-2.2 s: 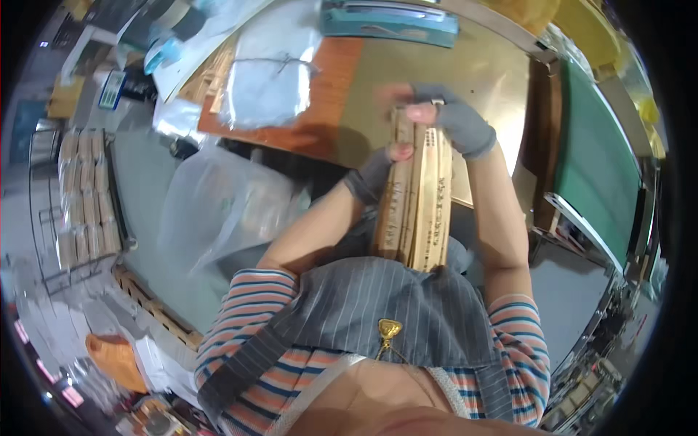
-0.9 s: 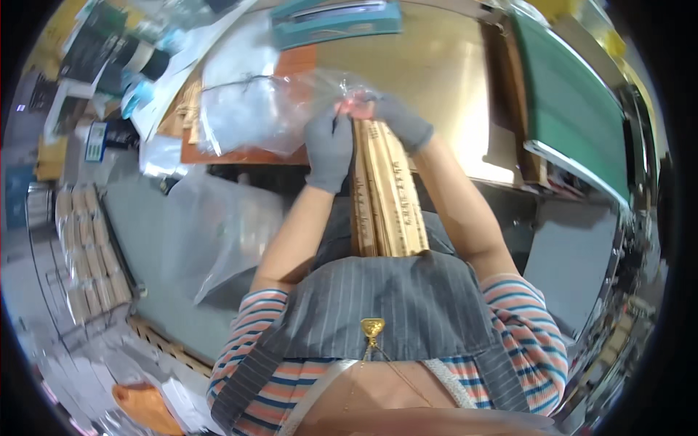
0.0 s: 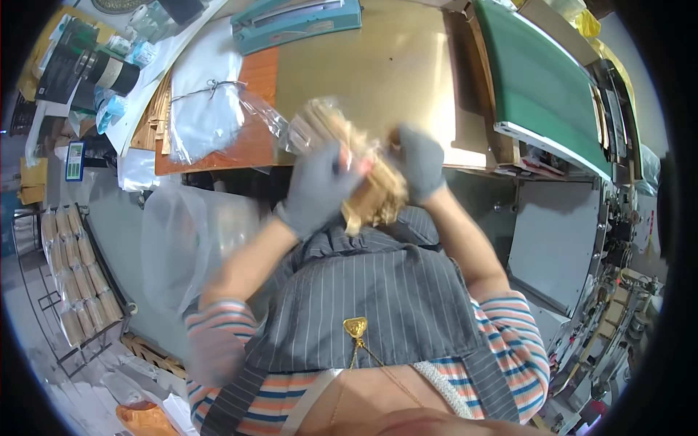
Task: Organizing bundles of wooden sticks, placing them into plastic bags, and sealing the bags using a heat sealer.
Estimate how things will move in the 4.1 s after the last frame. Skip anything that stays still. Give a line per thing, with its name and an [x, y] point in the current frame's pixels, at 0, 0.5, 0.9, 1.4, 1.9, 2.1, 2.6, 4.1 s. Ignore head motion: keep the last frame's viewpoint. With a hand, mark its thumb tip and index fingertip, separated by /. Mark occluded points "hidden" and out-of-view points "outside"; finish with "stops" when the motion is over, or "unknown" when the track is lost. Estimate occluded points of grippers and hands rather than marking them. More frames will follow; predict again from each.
bundle of paper-wrapped wooden sticks: [354, 163] [350, 36] [348, 46] [353, 61] [337, 76] [333, 84] [324, 68] [307, 84]
clear plastic bag: [327, 136] [353, 45] [348, 46] [355, 55] [337, 66] [332, 75] [323, 66] [307, 84]
teal heat sealer: [297, 24] [297, 24] [297, 24] [297, 24] [297, 24] [297, 24] [287, 4] [305, 14]
left hand: [363, 165]/[343, 171] outside outside [288, 15]/[298, 20] [326, 50]/[324, 49] [318, 46]/[320, 44] [297, 32]/[298, 34] [240, 130]/[236, 132]
right hand: [379, 142]/[386, 137] [438, 3]/outside [409, 14]/[409, 9] outside outside/[339, 9] [328, 9]/[342, 9] outside [337, 122]/[352, 99]

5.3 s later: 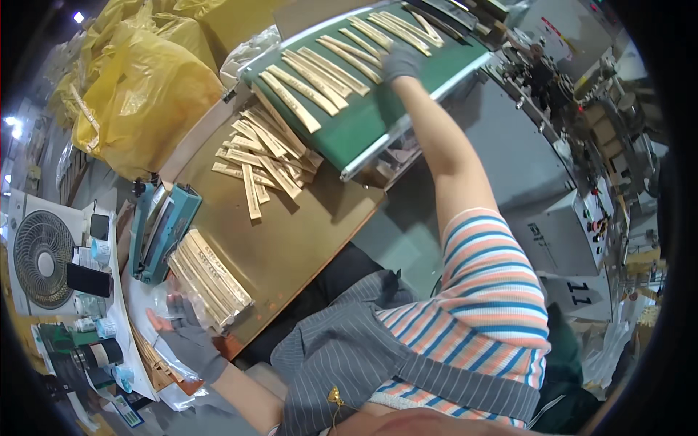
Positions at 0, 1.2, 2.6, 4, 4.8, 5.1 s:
clear plastic bag: [174, 305] [329, 311] [348, 270] [169, 410] [183, 340] [204, 233]
single paper-wrapped wooden stick: hidden [274, 232] [303, 227] hidden [155, 328] hidden
bundle of paper-wrapped wooden sticks: [265, 155] [265, 155] [265, 155] [265, 155] [259, 165] [242, 182]
left hand: [161, 318]/[155, 301] [280, 282]/[305, 293] [311, 253]/[316, 265] [181, 404]/[170, 402] [167, 350]/[170, 343] [219, 189]/[216, 199]
right hand: [378, 52]/[386, 51] [261, 186]/[271, 212] [535, 61]/[530, 60] [270, 63]/[270, 59] [254, 137]/[273, 119] [244, 162]/[265, 135]

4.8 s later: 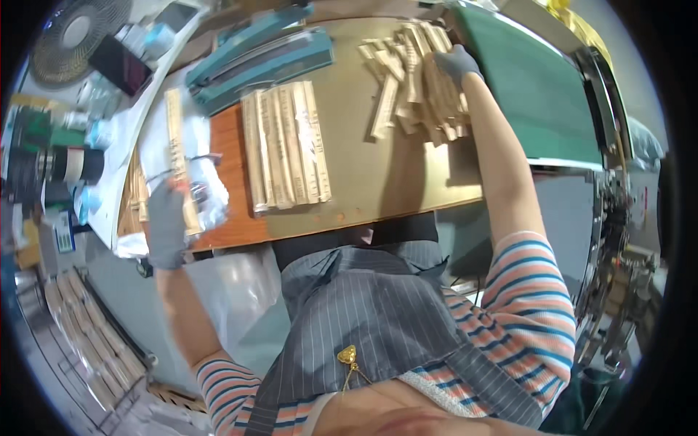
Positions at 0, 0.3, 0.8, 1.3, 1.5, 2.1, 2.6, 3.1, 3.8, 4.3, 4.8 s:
clear plastic bag: [205, 187] [317, 91] [305, 87] [349, 57] [371, 86] [339, 173] [375, 218] [387, 99] [318, 160] [291, 109] [293, 115]
bundle of paper-wrapped wooden sticks: [420, 82] [405, 83] [375, 95] [414, 100] [404, 144] [394, 293] [397, 259] [401, 119] [320, 195] [291, 116] [293, 116]
left hand: [177, 188]/[184, 181] [378, 68]/[353, 72] [380, 97]/[359, 77] [408, 148]/[384, 66] [401, 187]/[404, 127] [411, 230]/[412, 204] [400, 247]/[376, 246] [354, 68]/[348, 90] [329, 138]/[299, 88] [269, 82]/[274, 81] [271, 88]/[270, 84]
right hand: [431, 57]/[449, 58] [412, 68]/[437, 64] [385, 86]/[373, 85] [413, 145]/[430, 45] [401, 167]/[417, 70] [372, 187]/[335, 147] [414, 220]/[417, 209] [473, 63]/[472, 63] [350, 68]/[365, 62] outside [315, 15]/[318, 13]

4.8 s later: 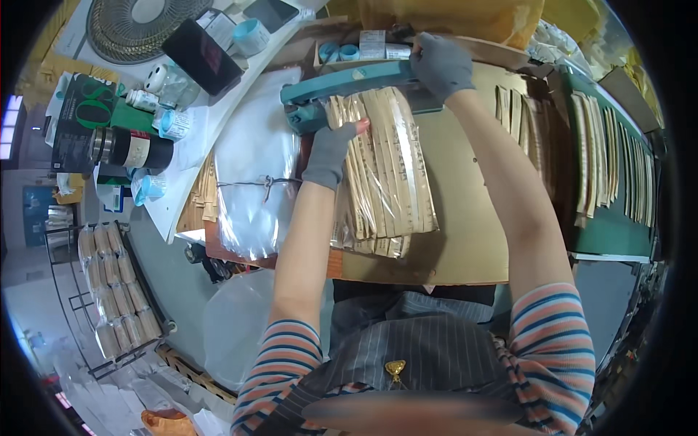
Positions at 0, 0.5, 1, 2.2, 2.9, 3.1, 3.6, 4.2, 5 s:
bundle of paper-wrapped wooden sticks: [376, 246] [403, 169] [239, 383] [262, 351] hidden hidden hidden hidden hidden
clear plastic bag: [376, 246] [403, 169] [239, 383] [262, 351] hidden hidden hidden hidden hidden
clear plastic bag: [384, 161] [363, 183] [218, 368] [262, 351] hidden hidden hidden hidden hidden
bundle of paper-wrapped wooden sticks: [384, 163] [363, 187] [218, 368] [262, 351] hidden hidden hidden hidden hidden
clear plastic bag: hidden hidden hidden hidden [356, 215] [405, 229] [346, 232] [442, 141] [382, 153]
bundle of paper-wrapped wooden sticks: [523, 125] [523, 125] [523, 125] [523, 125] [523, 125] [523, 125] [523, 125] [511, 139] [479, 185]
left hand: [364, 126]/[361, 119] [351, 162]/[348, 161] [212, 358]/[207, 358] [201, 350]/[194, 340] [347, 228]/[352, 222] [375, 233]/[384, 224] [349, 241]/[359, 203] [514, 127]/[482, 110] [467, 239]/[461, 168]
right hand: [417, 51]/[419, 49] [381, 192]/[411, 153] [228, 348]/[208, 319] [368, 232]/[376, 191] [423, 246]/[426, 226] [441, 223]/[447, 225] [609, 157]/[619, 157] [530, 111]/[551, 119] [484, 243]/[507, 151]

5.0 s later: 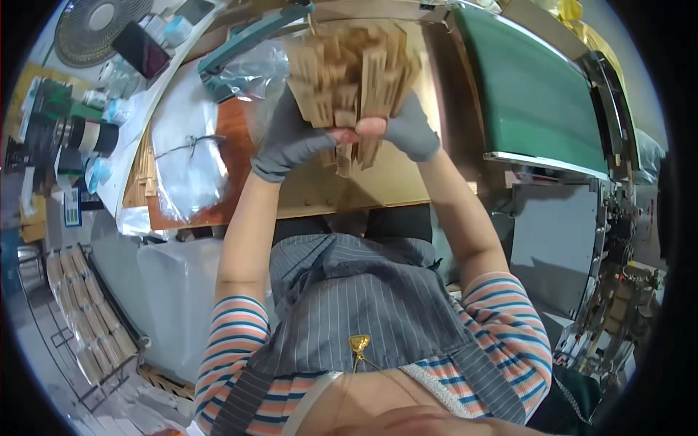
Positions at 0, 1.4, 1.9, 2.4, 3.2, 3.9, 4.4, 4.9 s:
teal heat sealer: [249, 52] [249, 52] hidden hidden [267, 59] [262, 53] stops
clear plastic bag: [256, 74] [327, 210] [322, 106] [270, 151] [287, 102] [263, 133] [246, 153] [246, 153]
bundle of paper-wrapped wooden sticks: [351, 87] [341, 231] [323, 100] [275, 155] [289, 107] [264, 139] [247, 153] [247, 153]
clear plastic bag: hidden hidden hidden hidden hidden hidden [186, 197] [284, 154]
left hand: [350, 134]/[331, 77] [352, 260]/[333, 262] [243, 65]/[244, 65] [269, 65]/[271, 44] [275, 82]/[276, 80] [254, 118]/[250, 110] [193, 191]/[191, 192] [266, 160]/[279, 149]
right hand: [360, 125]/[371, 54] [369, 230]/[369, 212] [383, 41]/[390, 41] [314, 71]/[336, 71] [304, 12]/[318, 13] [363, 173]/[385, 131] [373, 182]/[384, 157] [308, 145]/[319, 139]

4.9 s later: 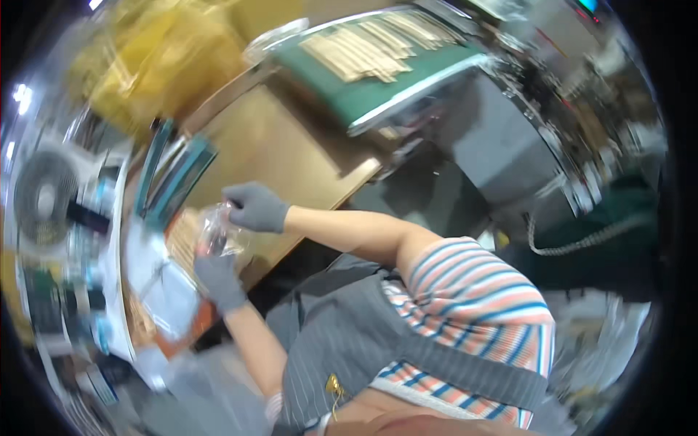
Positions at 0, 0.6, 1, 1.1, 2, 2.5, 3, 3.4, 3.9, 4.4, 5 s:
clear plastic bag: [218, 231] [198, 236] [201, 222] [202, 222] [206, 227] [213, 221] [213, 222] [214, 189] [213, 192] [215, 185] [215, 185]
bundle of paper-wrapped wooden sticks: hidden [347, 73] [347, 73] [347, 73] [347, 73] [347, 73] [281, 117] [248, 131] [272, 133] stops
left hand: [209, 242]/[214, 230] [222, 193]/[216, 190] [228, 189]/[206, 193] [228, 191]/[206, 195] [234, 194]/[211, 197] [239, 191]/[213, 193] [241, 192]/[216, 193] [250, 164]/[231, 160] [242, 170]/[223, 167] [244, 164]/[223, 163] [246, 162]/[228, 162]
right hand: [228, 215]/[236, 208] [287, 227]/[280, 196] [290, 225]/[282, 195] [291, 226]/[283, 196] [292, 226]/[283, 199] [294, 221]/[287, 192] [281, 108]/[307, 91] [293, 122]/[299, 108] [316, 188]/[319, 173] stops

